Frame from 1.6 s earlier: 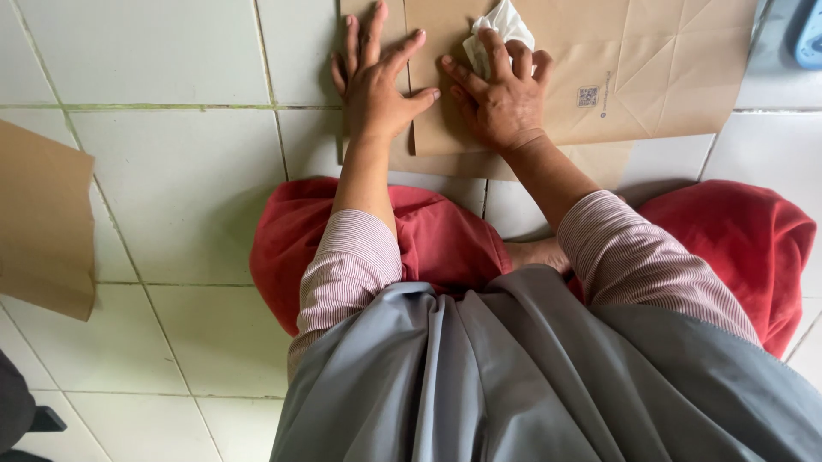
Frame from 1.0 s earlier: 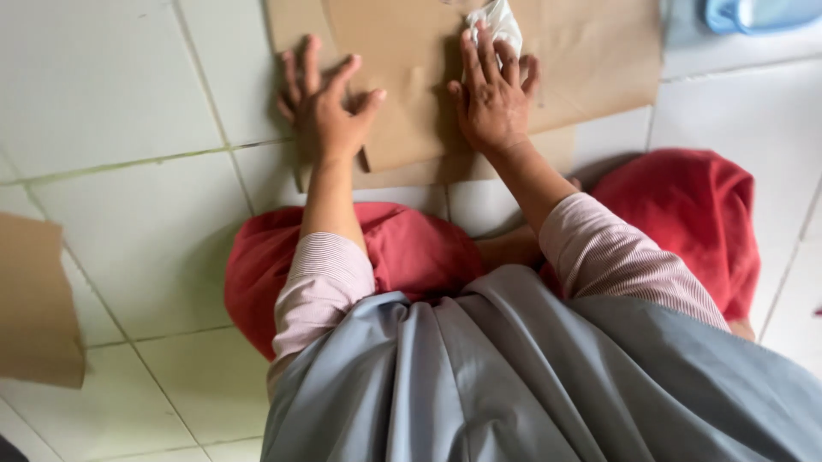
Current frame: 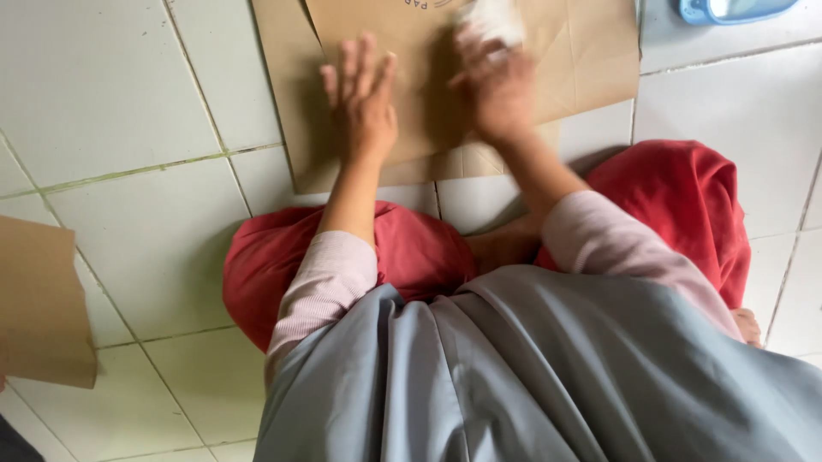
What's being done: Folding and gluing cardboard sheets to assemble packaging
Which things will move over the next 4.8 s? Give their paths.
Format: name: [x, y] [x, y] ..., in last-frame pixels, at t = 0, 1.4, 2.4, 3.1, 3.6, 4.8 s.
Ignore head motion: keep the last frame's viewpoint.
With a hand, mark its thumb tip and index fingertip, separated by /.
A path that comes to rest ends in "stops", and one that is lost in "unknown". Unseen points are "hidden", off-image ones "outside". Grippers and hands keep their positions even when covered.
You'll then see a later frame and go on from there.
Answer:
crumpled white tissue: [492, 23] [524, 36] [636, 64] [606, 40] [340, 74] [568, 54]
left hand: [380, 102]/[381, 53] [398, 125]/[361, 71] [426, 151]/[416, 107] [428, 162]/[411, 112] [428, 160]/[411, 121] [413, 148]/[410, 108]
right hand: [475, 69]/[488, 34] [466, 97]/[490, 47] [637, 68]/[637, 35] [583, 71]/[577, 50] [356, 94]/[339, 80] [561, 84]/[558, 46]

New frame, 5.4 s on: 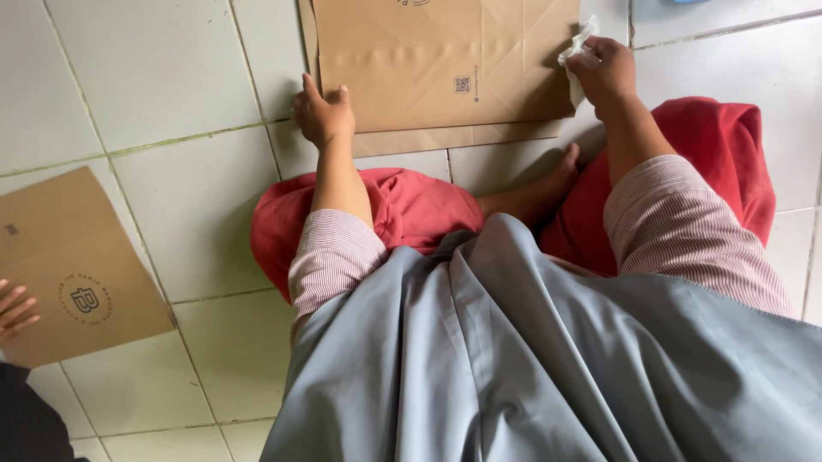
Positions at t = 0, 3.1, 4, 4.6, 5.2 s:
brown printed paper bag: [446, 45] [328, 8] [472, 70] [472, 69] [467, 66]
crumpled white tissue: [579, 55] [647, 82] stops
left hand: [338, 88]/[301, 78] [273, 52]/[283, 30] [347, 135]/[364, 129] [404, 103]/[389, 69] [355, 89]/[347, 88]
right hand: [571, 62]/[579, 65] outside [601, 99]/[594, 74] [547, 76]/[535, 33] [581, 31]/[592, 28]

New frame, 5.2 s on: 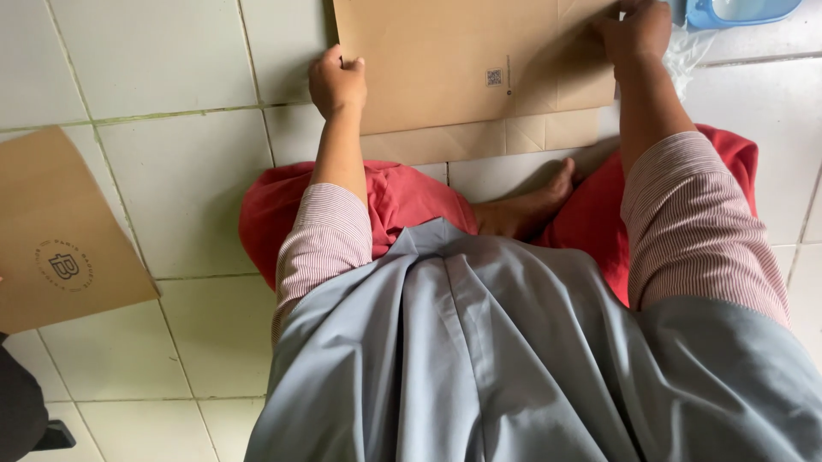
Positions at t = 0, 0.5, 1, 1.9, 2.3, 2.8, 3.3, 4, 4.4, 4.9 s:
brown printed paper bag: [475, 51] [476, 60] [477, 59] [492, 50] [494, 54] [510, 57] [508, 59] [498, 61] [491, 63] [484, 64]
left hand: [357, 63]/[348, 60] [344, 68]/[338, 59] [346, 61]/[326, 36] [367, 72]/[345, 38] [388, 86]/[375, 37] [391, 86]/[386, 66] [381, 100]/[369, 67] [416, 87]/[420, 72] [413, 89]/[418, 78] [462, 93]/[464, 60]
right hand: [597, 27]/[609, 26] [615, 16]/[624, 16] [628, 16]/[634, 23] [446, 98]/[418, 14] [437, 95]/[423, 24] [428, 92]/[421, 41] [430, 94]/[424, 59] [446, 98]/[442, 50] [472, 93]/[468, 62] [493, 86]/[488, 68]

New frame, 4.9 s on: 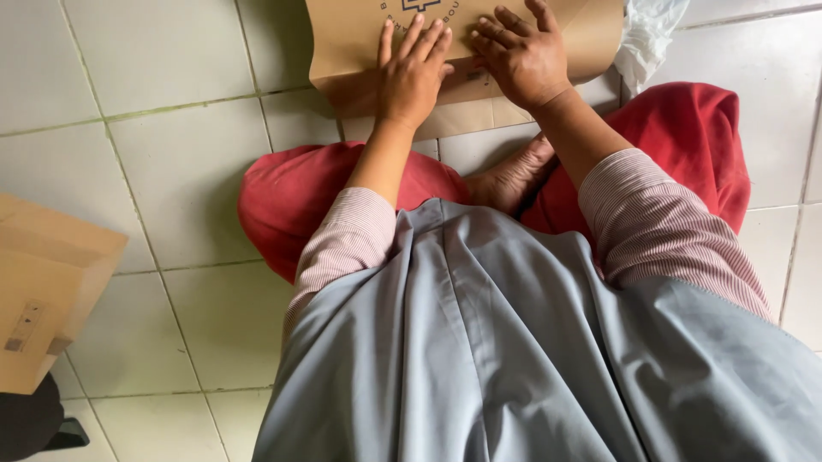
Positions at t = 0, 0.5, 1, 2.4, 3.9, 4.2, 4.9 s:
brown printed paper bag: [465, 32] [467, 22] [464, 19] [462, 14] [470, 5] stops
left hand: [447, 65]/[445, 30] [444, 58]/[444, 36] [440, 57]/[446, 43] [444, 51]/[453, 42] [367, 55]/[357, 52] [361, 52]/[359, 42] [386, 59]/[376, 30]
right hand: [475, 52]/[469, 35] [525, 55]/[533, 13] [508, 55]/[510, 34] [471, 50]/[464, 42] [483, 38]/[478, 14] [489, 37]/[481, 7] [485, 31]/[481, 3]

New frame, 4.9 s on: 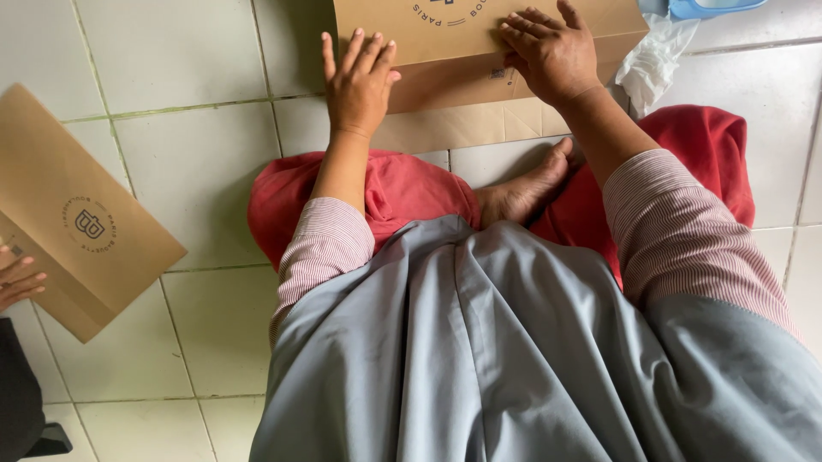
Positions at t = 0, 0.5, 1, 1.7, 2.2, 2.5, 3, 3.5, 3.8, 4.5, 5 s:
brown printed paper bag: [488, 26] [485, 20] [488, 12] [490, 14] [497, 3] outside [445, 8] [463, 1] [464, 6] [461, 6] outside
left hand: [402, 73]/[395, 45] [476, 51]/[490, 22] [482, 49]/[489, 19] [490, 44]/[493, 19] [488, 29]/outside outside [486, 30]/[488, 13] [481, 67]/[483, 57] [474, 84]/[478, 81] [473, 100]/[481, 117] outside
right hand: [501, 52]/[499, 25] [502, 55]/[496, 24] outside [598, 23]/[567, 45] outside/[590, 20] outside [389, 87]/[394, 80] [395, 98]/[402, 80] [461, 49]/outside [462, 51]/[460, 24] [458, 50]/[457, 21]

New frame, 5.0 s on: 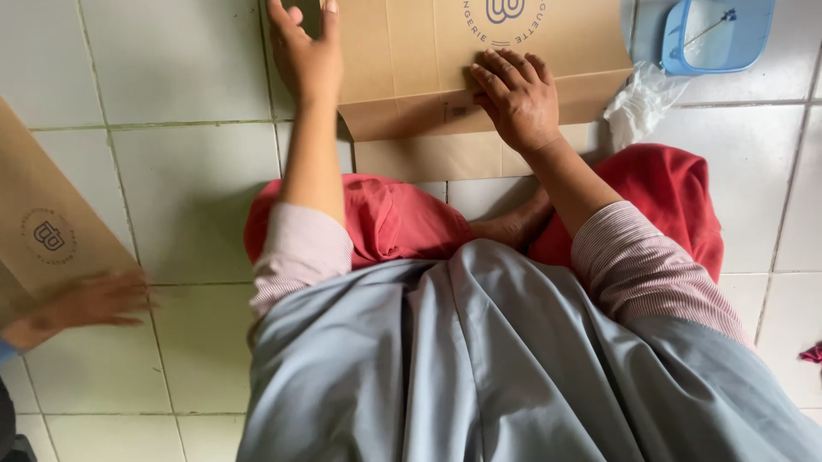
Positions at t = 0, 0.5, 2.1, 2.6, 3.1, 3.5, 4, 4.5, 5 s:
brown printed paper bag: [478, 45] [479, 7] outside outside [475, 11] [474, 32] [473, 39] [472, 35] [474, 44]
left hand: [330, 7]/outside [350, 10]/outside outside outside outside outside outside outside outside
right hand: [473, 90]/[475, 64] [465, 86]/[475, 29] outside outside unknown

